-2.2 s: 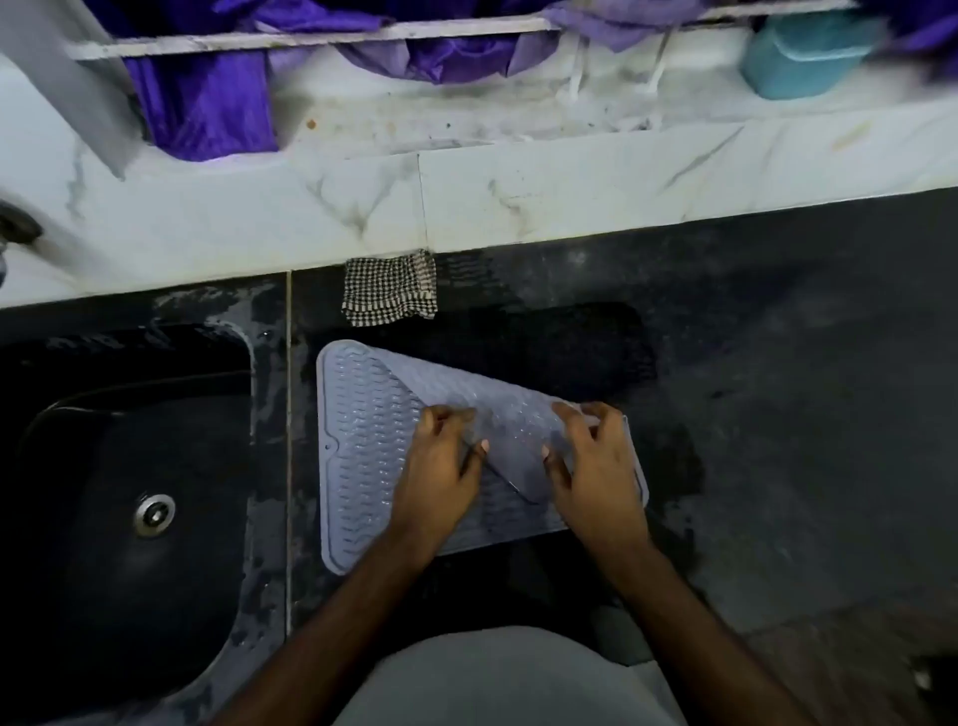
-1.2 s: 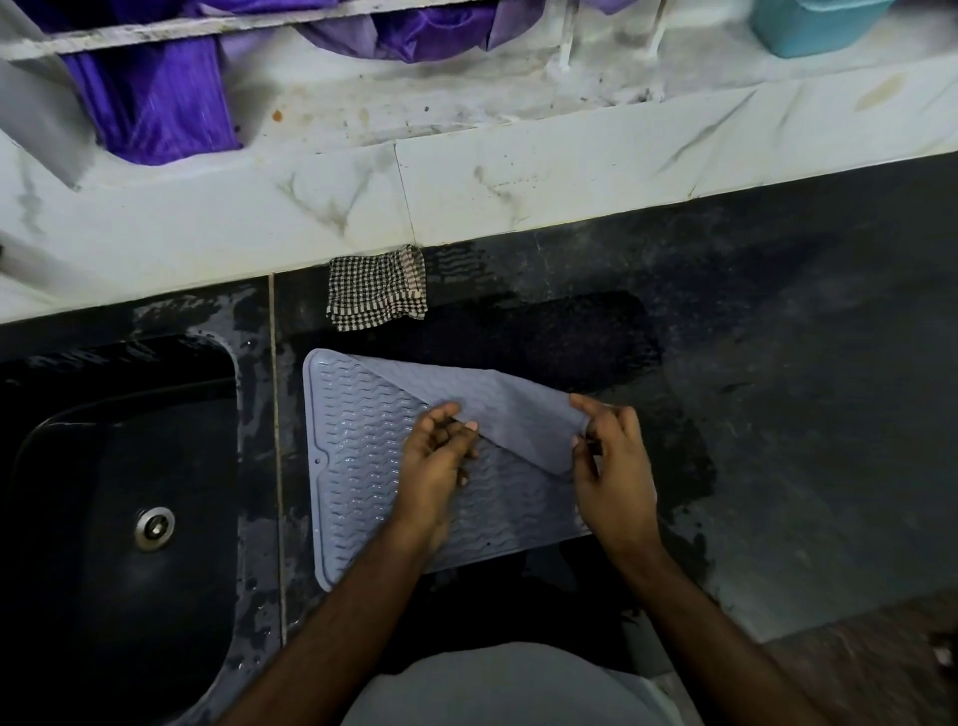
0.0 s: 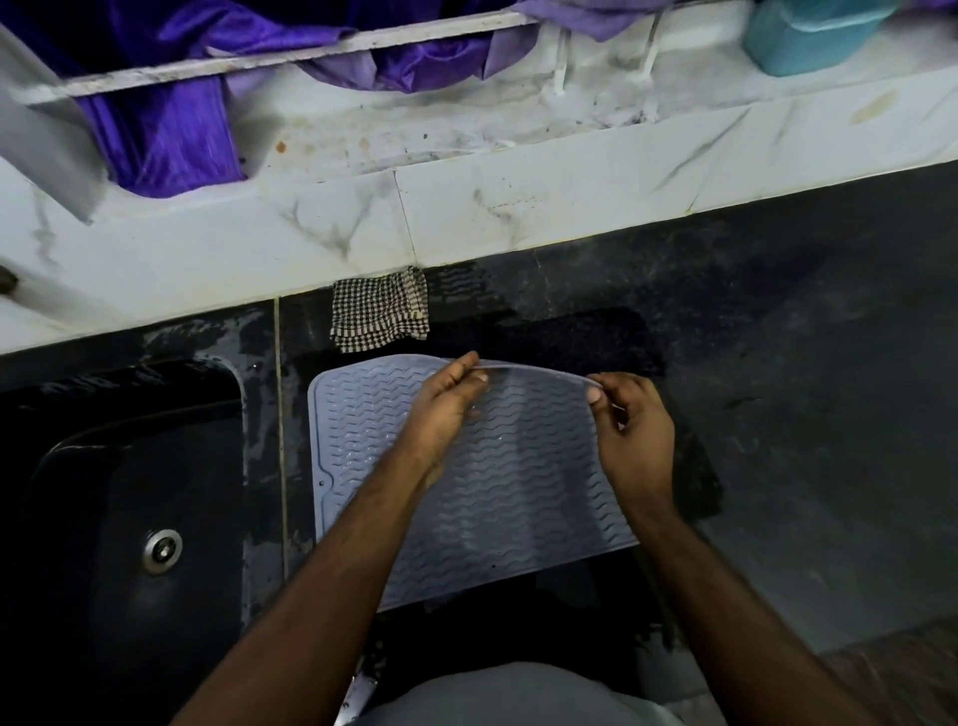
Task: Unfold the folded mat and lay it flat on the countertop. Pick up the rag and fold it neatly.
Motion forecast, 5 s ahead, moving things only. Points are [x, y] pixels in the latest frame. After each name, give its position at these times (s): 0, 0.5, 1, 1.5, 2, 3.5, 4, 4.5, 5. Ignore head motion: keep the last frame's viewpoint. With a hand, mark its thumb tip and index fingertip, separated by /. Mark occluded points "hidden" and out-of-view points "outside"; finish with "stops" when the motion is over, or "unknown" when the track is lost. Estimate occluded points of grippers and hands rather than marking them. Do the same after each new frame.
black and white checkered rag: [380, 308] [380, 308] [380, 308] [380, 308] [380, 308] [402, 364] [484, 441] [493, 442] [502, 394]
left hand: [482, 374]/[477, 354] [495, 361]/[486, 347] [463, 366]/[457, 352] [358, 393]/[358, 381] [345, 334]/[344, 326] [393, 372]/[394, 348] [429, 403]/[437, 393] [468, 389]/[451, 375] [513, 407]/[501, 355]
right hand: [594, 385]/[591, 378] [585, 370]/[600, 333] [528, 385]/[537, 347] [433, 396]/[438, 356] [403, 348]/[409, 309] [384, 415]/[410, 328] [485, 425]/[486, 396] [496, 426]/[544, 359] [501, 414]/[512, 371]

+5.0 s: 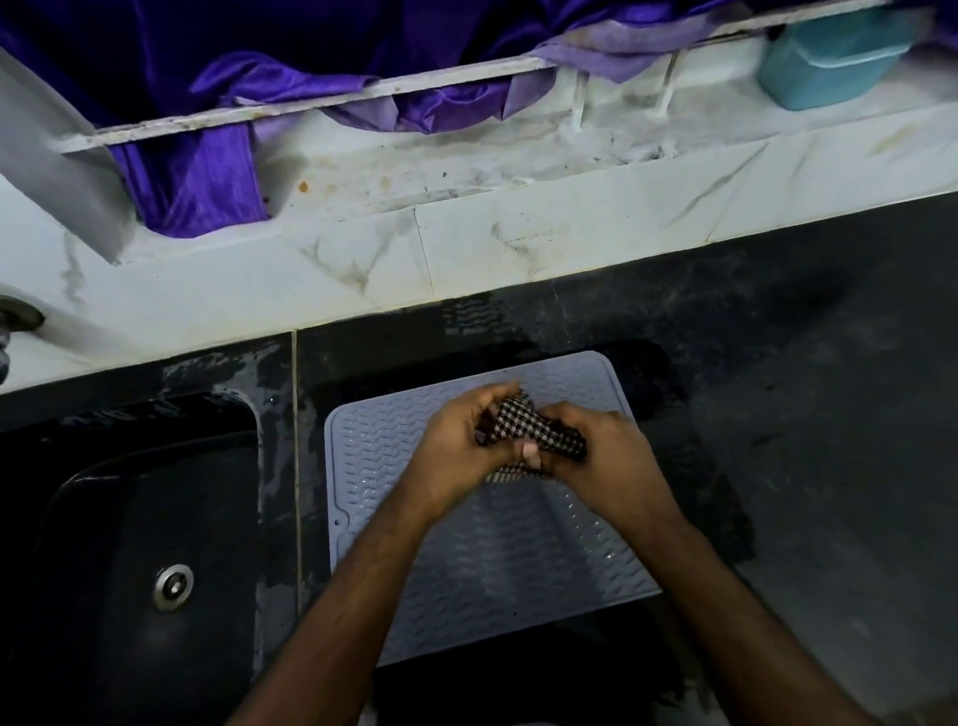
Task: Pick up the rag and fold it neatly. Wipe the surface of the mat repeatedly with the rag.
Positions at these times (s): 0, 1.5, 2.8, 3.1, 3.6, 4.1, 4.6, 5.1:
black and white checkered rag: [524, 433] [574, 356] [420, 401] [379, 412] [344, 433] [537, 418] [504, 457] [502, 464]
left hand: [536, 448]/[523, 393] [419, 439]/[400, 407] [415, 459]/[338, 419] [408, 462]/[318, 422] [342, 490]/[289, 438] [341, 530]/[343, 493] [331, 530]/[326, 500] [329, 506]/[333, 538]
right hand: [524, 454]/[534, 409] [587, 376]/[582, 338] [414, 410]/[425, 396] [374, 417]/[380, 396] [351, 441]/[334, 424] [536, 420]/[530, 390] [507, 472]/[515, 439] [497, 475]/[502, 446]

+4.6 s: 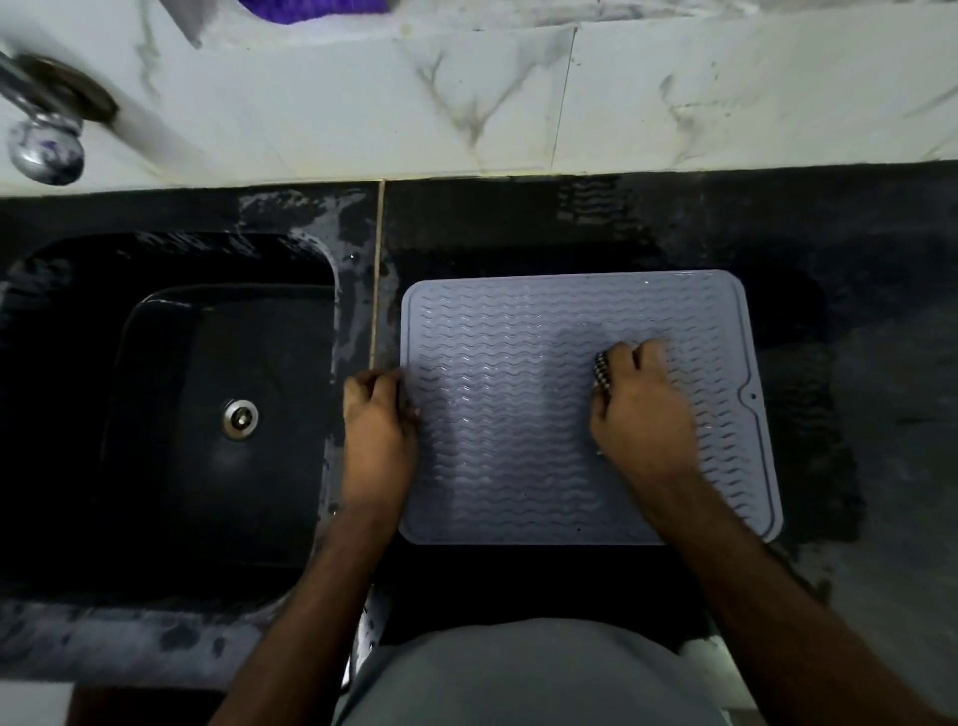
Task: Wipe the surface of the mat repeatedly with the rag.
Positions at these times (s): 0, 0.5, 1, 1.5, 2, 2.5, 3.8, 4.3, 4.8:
black and white checkered rag: [602, 374] [599, 382] [629, 388] [629, 401] [509, 403] [475, 432] [492, 432] [423, 430] [435, 473]
left hand: [406, 408]/[403, 377] [410, 385]/[410, 417] [414, 402]/[398, 409] [416, 404]/[400, 411] [416, 419]/[406, 408] [419, 477]/[402, 435] [430, 513]/[411, 442] [404, 528]/[366, 444] [422, 530]/[381, 459]
right hand: [602, 391]/[619, 358] [592, 392]/[604, 362] [630, 379]/[635, 354] [626, 404]/[637, 362] [511, 417]/[512, 369] [483, 413]/[479, 364] [490, 453]/[500, 416] [422, 448]/[428, 413] [437, 440]/[435, 411]

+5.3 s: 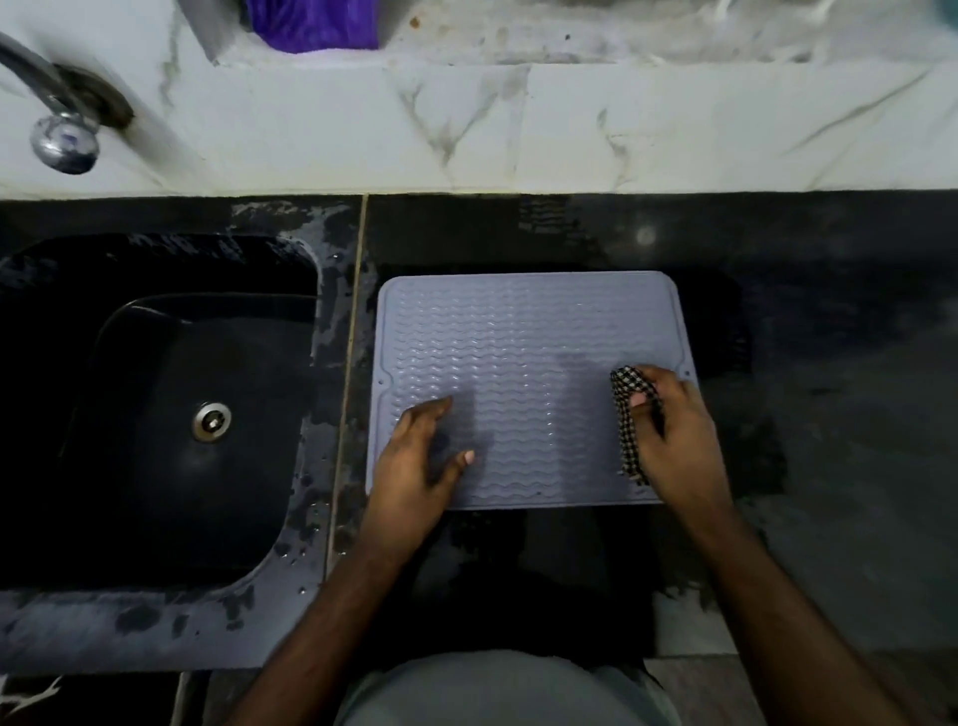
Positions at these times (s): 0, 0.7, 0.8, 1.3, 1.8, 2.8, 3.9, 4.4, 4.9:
black and white checkered rag: [630, 416] [535, 409] [522, 411] [459, 431] [406, 429] [424, 422] [384, 391] [411, 337] [406, 429]
left hand: [467, 453]/[448, 405] [478, 462]/[470, 407] [466, 463]/[462, 410] [384, 483]/[359, 452] [371, 485]/[368, 456] [372, 483]/[361, 459] [373, 489]/[363, 474] [372, 486]/[366, 470] [370, 470]/[366, 474]
right hand: [640, 399]/[635, 369] [536, 429]/[534, 405] [521, 426]/[521, 407] [453, 441]/[462, 427] [397, 445]/[409, 427] [437, 450]/[422, 421] [403, 403]/[375, 387] [412, 336]/[392, 312] [432, 459]/[407, 437]

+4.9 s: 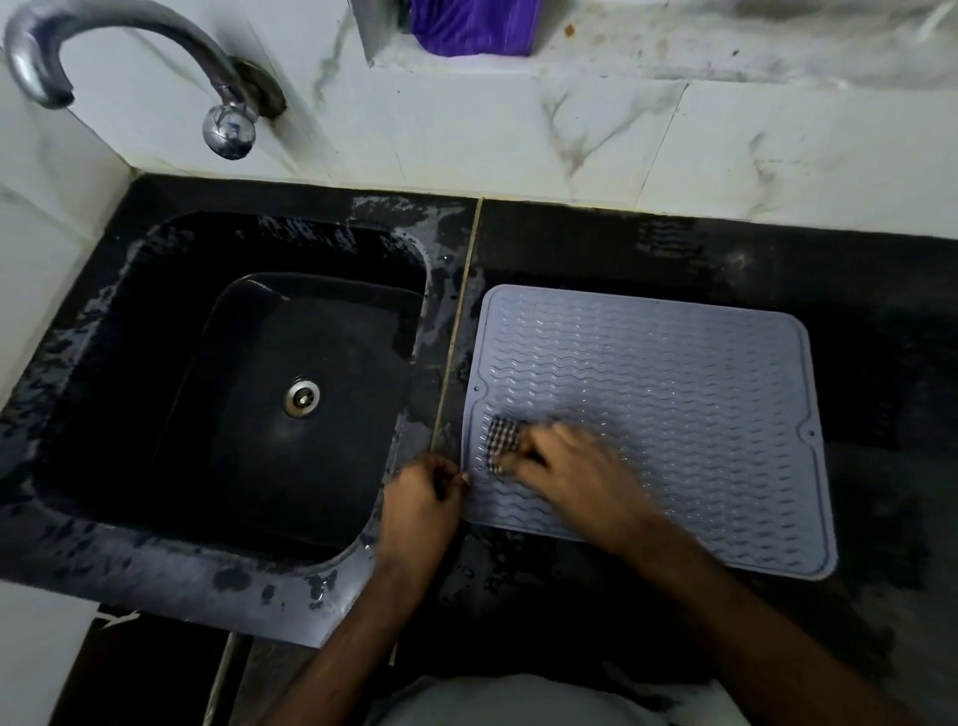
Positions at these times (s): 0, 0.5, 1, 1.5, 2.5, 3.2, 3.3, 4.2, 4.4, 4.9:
black and white checkered rag: [506, 445] [508, 455] [495, 412] [515, 352] [727, 381] [652, 501] [647, 491] [642, 474] [651, 489] [712, 503]
left hand: [461, 477]/[458, 482] [464, 471]/[455, 479] [463, 466]/[474, 477] [462, 467]/[457, 479] [464, 480]/[447, 472] [659, 541]/[619, 405] [650, 532]/[623, 405] [659, 483]/[639, 424] [652, 487]/[642, 416] [687, 502]/[658, 497]
right hand: [526, 479]/[508, 454] [516, 497]/[499, 455] [513, 431]/[474, 413] [551, 370]/[499, 358] [740, 408]/[707, 380] [640, 502]/[650, 444] [626, 505]/[635, 448] [667, 475]/[669, 441] [664, 480]/[661, 416] [750, 451]/[764, 443]

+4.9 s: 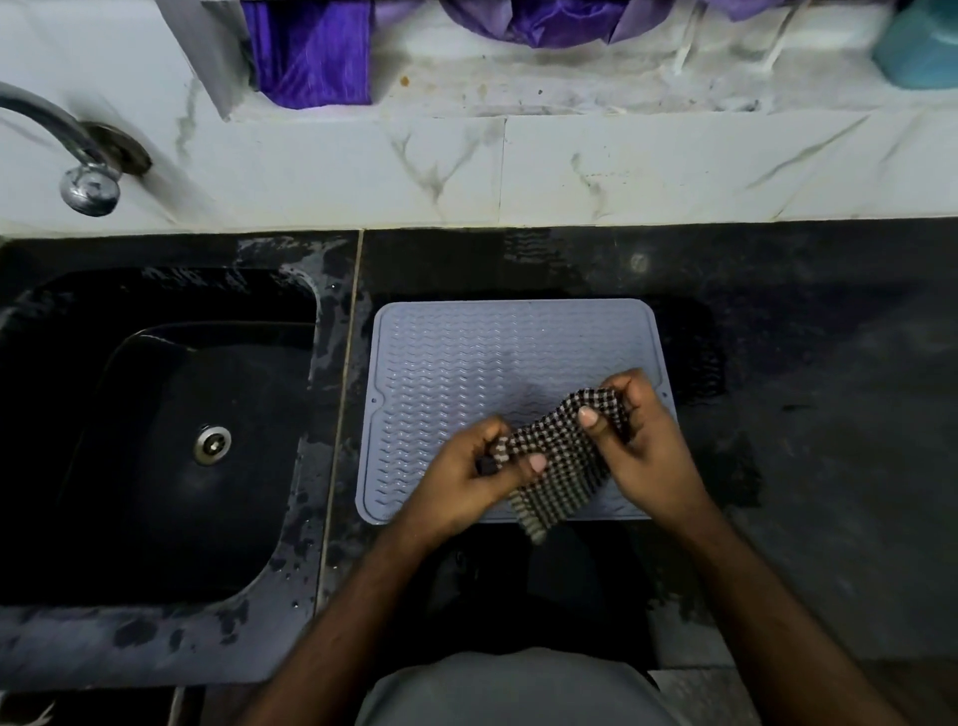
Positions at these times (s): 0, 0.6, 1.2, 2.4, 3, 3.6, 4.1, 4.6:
black and white checkered rag: [560, 458] [592, 405] [564, 410] [444, 415] [409, 417] [402, 440] [405, 464] [446, 382]
left hand: [540, 461]/[519, 463] [470, 450]/[466, 423] [403, 434]/[397, 395] [368, 416]/[392, 357] [353, 381]/[384, 347] [373, 385]/[386, 351] [406, 410]/[384, 354] [366, 389]/[375, 339]
right hand: [581, 409]/[593, 401] [531, 410]/[592, 387] [527, 417]/[542, 407] [400, 416]/[412, 402] [362, 427]/[370, 419] [364, 469]/[374, 468] [379, 513]/[364, 494] [447, 351]/[435, 358]

